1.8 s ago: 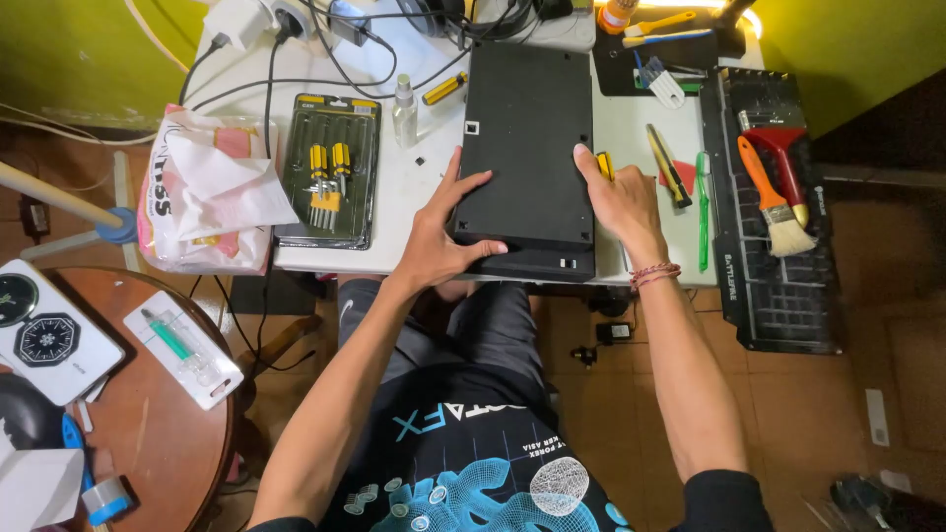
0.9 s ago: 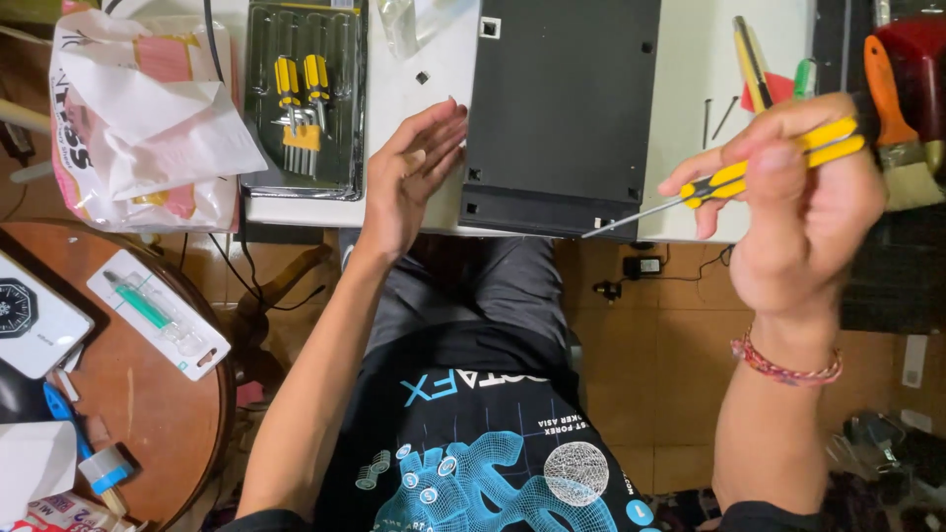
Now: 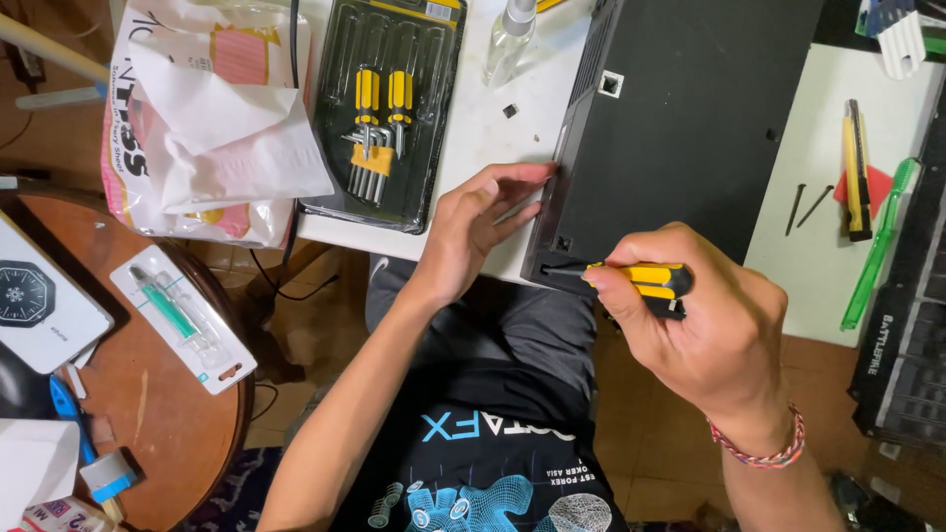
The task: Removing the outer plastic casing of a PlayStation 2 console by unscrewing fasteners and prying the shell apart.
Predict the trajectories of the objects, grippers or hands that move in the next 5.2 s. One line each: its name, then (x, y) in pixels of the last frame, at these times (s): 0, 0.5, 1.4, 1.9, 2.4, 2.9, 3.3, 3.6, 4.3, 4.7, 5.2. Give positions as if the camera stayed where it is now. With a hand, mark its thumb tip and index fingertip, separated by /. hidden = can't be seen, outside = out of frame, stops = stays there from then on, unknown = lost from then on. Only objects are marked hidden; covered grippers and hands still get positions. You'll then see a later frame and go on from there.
yellow and black screwdriver: (628, 276) (609, 285) (623, 296) (622, 262) (600, 266) (601, 268) (578, 269) (572, 279) (585, 278) (606, 284) (567, 283)
left hand: (497, 184)/(540, 177) (505, 189)/(543, 178) (633, 304)/(666, 269) (466, 215)/(475, 203) (437, 240)/(456, 242) stops
right hand: (598, 268)/(626, 258) (570, 304)/(586, 286) (596, 293)/(613, 282) (602, 278)/(655, 217) (570, 281)/(601, 256) (573, 293)/(672, 290) (588, 296)/(593, 258) (621, 284)/(559, 296) (578, 320)/(631, 286) (599, 309)/(582, 303) (640, 273)/(616, 317)

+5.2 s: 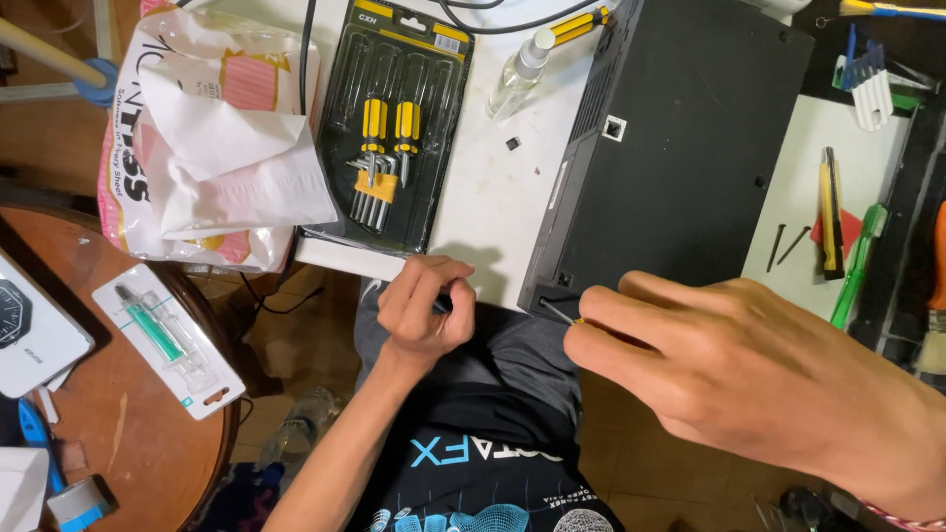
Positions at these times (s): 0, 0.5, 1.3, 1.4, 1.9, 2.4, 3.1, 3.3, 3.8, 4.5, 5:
yellow and black screwdriver: (582, 324) (614, 318) (628, 319) (639, 314) (611, 322) (633, 328) (654, 356) (565, 350) (546, 332) (539, 334) (539, 337)
right hand: (654, 317)/(631, 360) (665, 315)/(626, 341) (634, 343)/(585, 316) (584, 365)/(603, 295) (572, 356)/(625, 311) (620, 342)/(646, 320) (651, 355)/(626, 357) (600, 307)/(551, 297) (606, 298)/(574, 326) (570, 295)/(557, 319) (565, 298)/(552, 308)

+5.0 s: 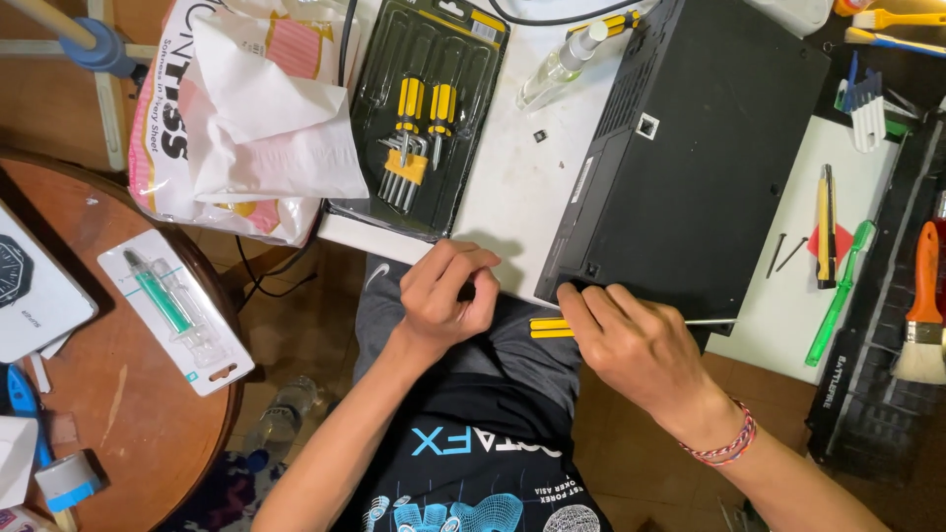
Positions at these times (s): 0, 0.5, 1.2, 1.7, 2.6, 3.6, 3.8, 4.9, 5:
yellow and black screwdriver: (562, 328) (701, 313) (687, 309) (683, 308) (672, 321) (656, 307) (651, 303) (663, 319) (666, 325)
left hand: (474, 254)/(496, 268) (471, 261)/(493, 261) (469, 261)/(491, 263) (469, 262)/(491, 264) (469, 261)/(491, 263) (469, 260)/(491, 262) (469, 260)/(491, 262) (581, 321)/(570, 266) (606, 334)/(597, 275)
right hand: (591, 291)/(575, 301) (703, 323)/(663, 294) (694, 316)/(689, 299) (688, 320)/(686, 299) (672, 330)/(674, 306) (649, 298)/(673, 289) (629, 323)/(675, 274) (624, 342)/(691, 302) (625, 340)/(696, 319)

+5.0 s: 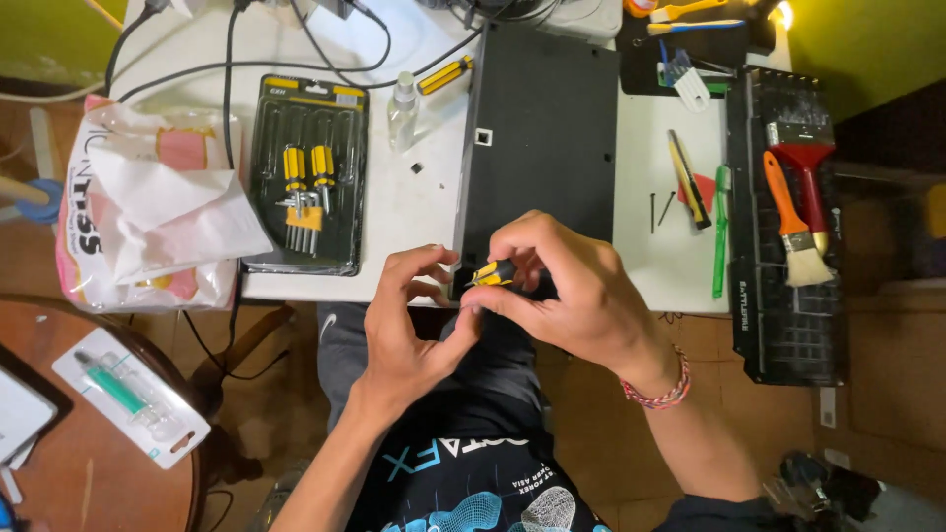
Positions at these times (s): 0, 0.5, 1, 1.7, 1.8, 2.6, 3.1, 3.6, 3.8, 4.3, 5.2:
yellow and black screwdriver: (491, 275) (499, 278) (499, 284) (496, 267) (496, 262) (491, 256) (490, 262) (503, 290) (509, 286) (455, 259) (448, 257)
yellow and black screwdriver: (448, 74) (448, 74) (448, 74) (448, 74) (448, 74) (427, 100) (456, 96) (639, 255) (652, 282) (577, 300) (535, 296)
left hand: (474, 303)/(441, 255) (492, 296)/(486, 269) (494, 311)/(486, 276) (490, 275)/(481, 255) (491, 271)/(480, 251) (487, 266)/(477, 248) (487, 277)/(477, 256) (493, 299)/(490, 282) (500, 298)/(494, 279) (457, 274)/(457, 224) (451, 265)/(457, 210)
right hand: (469, 297)/(506, 263) (478, 302)/(510, 267) (478, 320)/(501, 271) (510, 173)/(490, 192) (461, 137)/(474, 151) (463, 85)/(445, 111) (464, 85)/(457, 85) (671, 268)/(693, 245) (683, 292)/(707, 272) (598, 311)/(636, 283) (552, 302)/(566, 278)

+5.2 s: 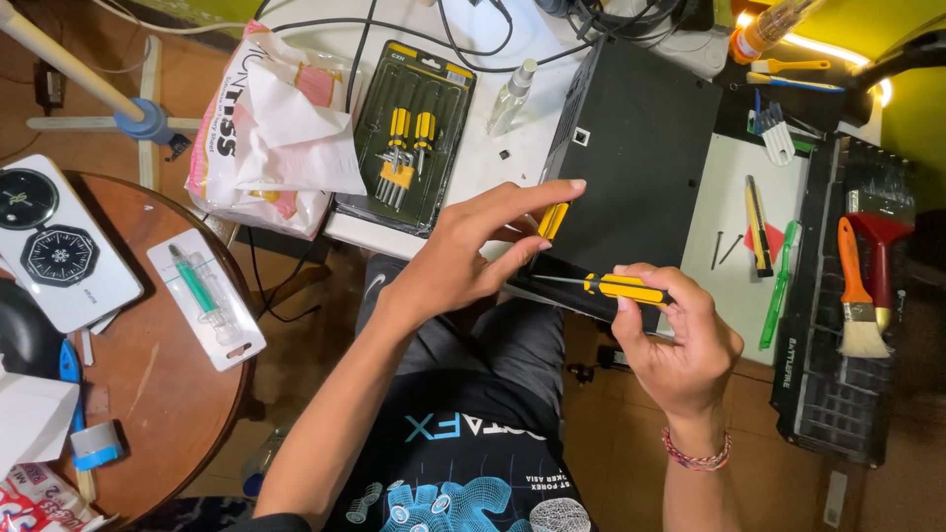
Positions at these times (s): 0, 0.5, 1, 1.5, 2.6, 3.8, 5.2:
yellow and black screwdriver: (550, 225) (583, 259) (602, 263) (596, 266) (523, 350) (516, 324) (541, 321)
yellow and black screwdriver: (609, 287) (606, 289) (599, 294) (610, 293) (588, 266) (596, 252) (599, 256)
left hand: (548, 234)/(574, 182) (561, 255)/(609, 235) (560, 265)/(603, 248) (568, 284)/(575, 281) (530, 354)/(543, 358) (520, 322)/(532, 292) (548, 307)/(550, 297)
right hand: (626, 294)/(646, 274) (625, 296)/(648, 276) (598, 297)/(624, 277) (611, 273)/(618, 253) (605, 281)/(620, 272) (604, 267)/(619, 255) (611, 267)/(623, 257)

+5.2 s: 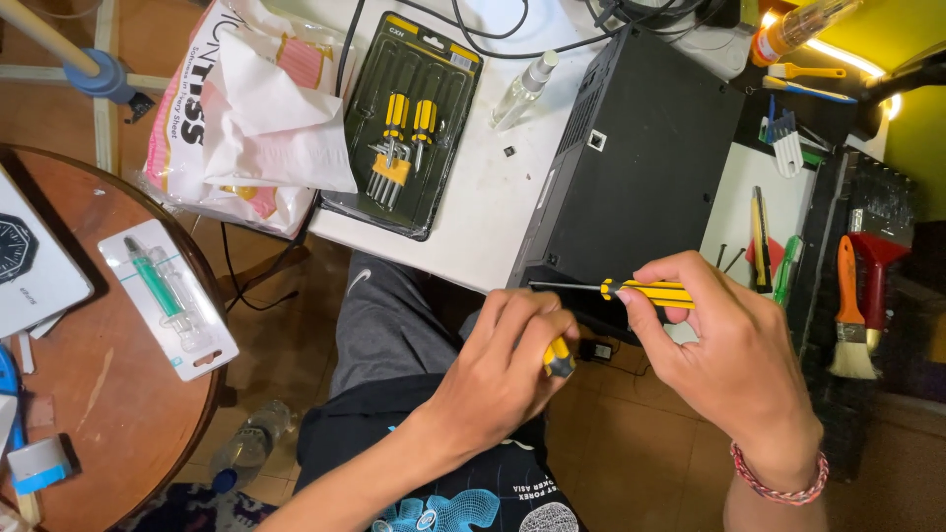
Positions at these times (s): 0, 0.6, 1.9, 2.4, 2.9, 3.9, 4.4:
yellow and black screwdriver: (556, 355) (498, 388) (498, 362) (460, 341) (450, 343) (436, 343) (445, 370)
yellow and black screwdriver: (628, 291) (626, 298) (608, 288) (616, 285) (624, 277) (640, 286) (637, 287)
left hand: (565, 340)/(567, 328) (523, 385)/(520, 375) (513, 359)/(528, 345) (481, 330)/(493, 332) (475, 338)/(480, 336) (459, 343)/(468, 344) (474, 354)/(481, 344)
right hand: (631, 295)/(645, 285) (632, 303)/(638, 295) (594, 299)/(612, 283) (628, 297)/(618, 281) (641, 297)/(632, 270) (643, 288)/(651, 262) (642, 288)/(651, 267)

